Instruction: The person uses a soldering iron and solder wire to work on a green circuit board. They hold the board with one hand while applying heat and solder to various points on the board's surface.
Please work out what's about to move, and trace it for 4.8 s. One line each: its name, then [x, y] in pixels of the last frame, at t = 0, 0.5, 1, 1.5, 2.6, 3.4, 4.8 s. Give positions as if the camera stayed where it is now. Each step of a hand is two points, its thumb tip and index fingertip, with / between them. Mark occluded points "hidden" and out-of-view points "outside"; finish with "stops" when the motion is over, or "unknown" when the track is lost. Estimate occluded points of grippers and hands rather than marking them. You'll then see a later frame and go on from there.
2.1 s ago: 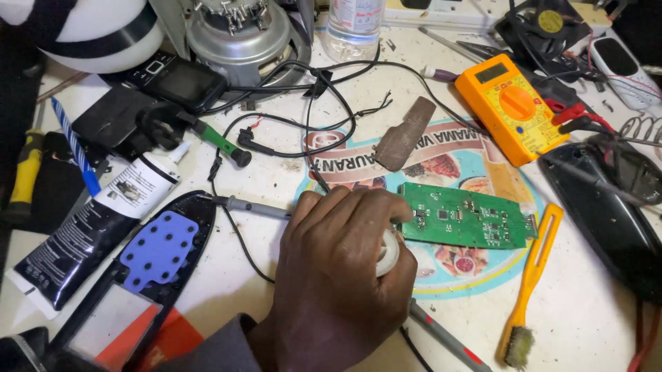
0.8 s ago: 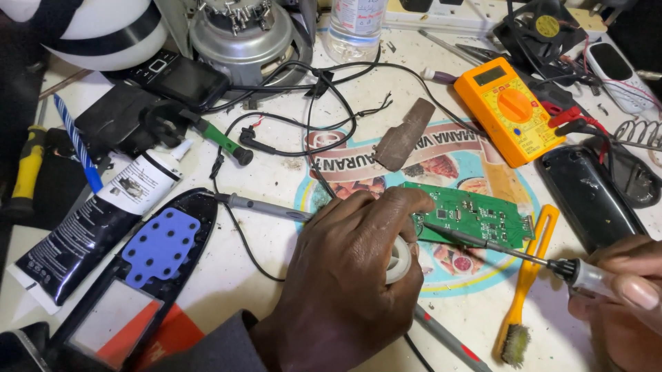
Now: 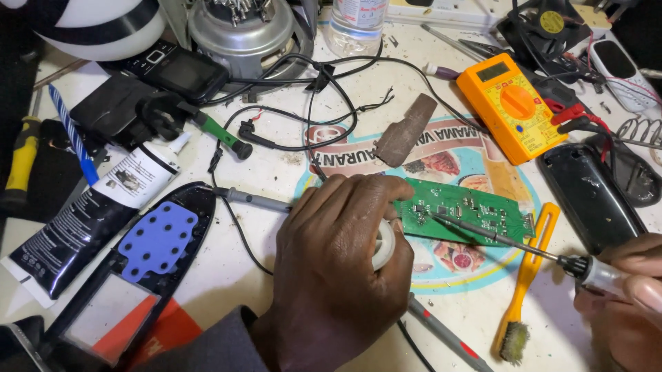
green circuit board: [461, 213] [470, 214] [468, 215] [473, 226] [480, 222] stops
soldering iron: [581, 263] [592, 260] outside [566, 366] hidden [559, 324] [560, 321]
left hand: [380, 236]/[411, 198] [416, 245]/[430, 161] [415, 265]/[440, 174] [411, 258]/[442, 179] [414, 254]/[449, 183] [408, 250]/[449, 182] [418, 250]/[446, 184]

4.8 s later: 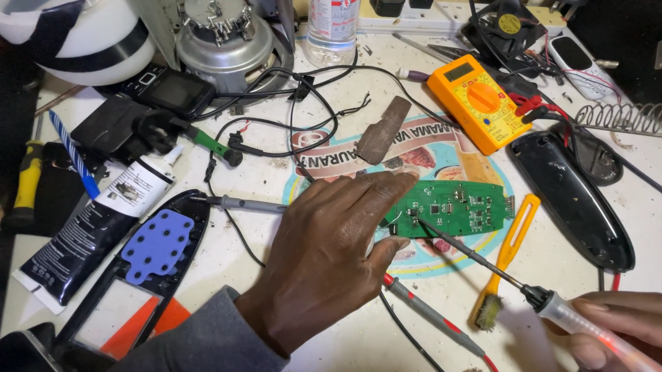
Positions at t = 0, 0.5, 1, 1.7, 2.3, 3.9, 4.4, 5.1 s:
green circuit board: [447, 209] [448, 208] [445, 199] [443, 196] [436, 185] [453, 164] [444, 162] [473, 179]
soldering iron: [538, 299] [536, 302] [585, 307] outside outside outside hidden hidden
left hand: [398, 240]/[415, 178] [399, 243]/[415, 178] [394, 234]/[417, 174] [361, 206]/[365, 124] [405, 232]/[425, 120] [424, 199]/[408, 118] [417, 195]/[397, 117] [424, 208]/[429, 109]
right hand: [591, 355]/[584, 299] [600, 355]/[573, 304] [648, 340]/[599, 330] [652, 323]/[652, 322] outside outside unknown

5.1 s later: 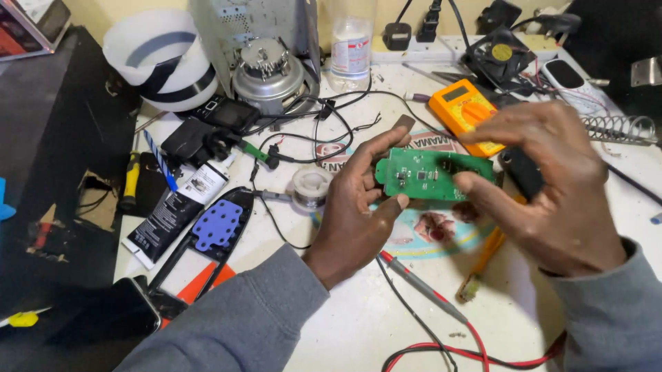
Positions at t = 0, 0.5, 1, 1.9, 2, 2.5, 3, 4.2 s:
green circuit board: [434, 176] [443, 162] [442, 181] [442, 185] [441, 184] [442, 185] [442, 186] [415, 213]
left hand: [404, 199]/[403, 126] [414, 175]/[403, 128] [405, 164]/[409, 129] [401, 160]/[409, 133] [401, 160]/[410, 133] [403, 163]/[409, 136] [404, 161]/[407, 133] [388, 150]/[418, 148]
right hand: [469, 172]/[477, 147] [444, 182]/[449, 146] [438, 208]/[449, 157] [438, 213]/[454, 164] [437, 213]/[453, 164] [435, 213]/[453, 164] [440, 212]/[447, 163] unknown

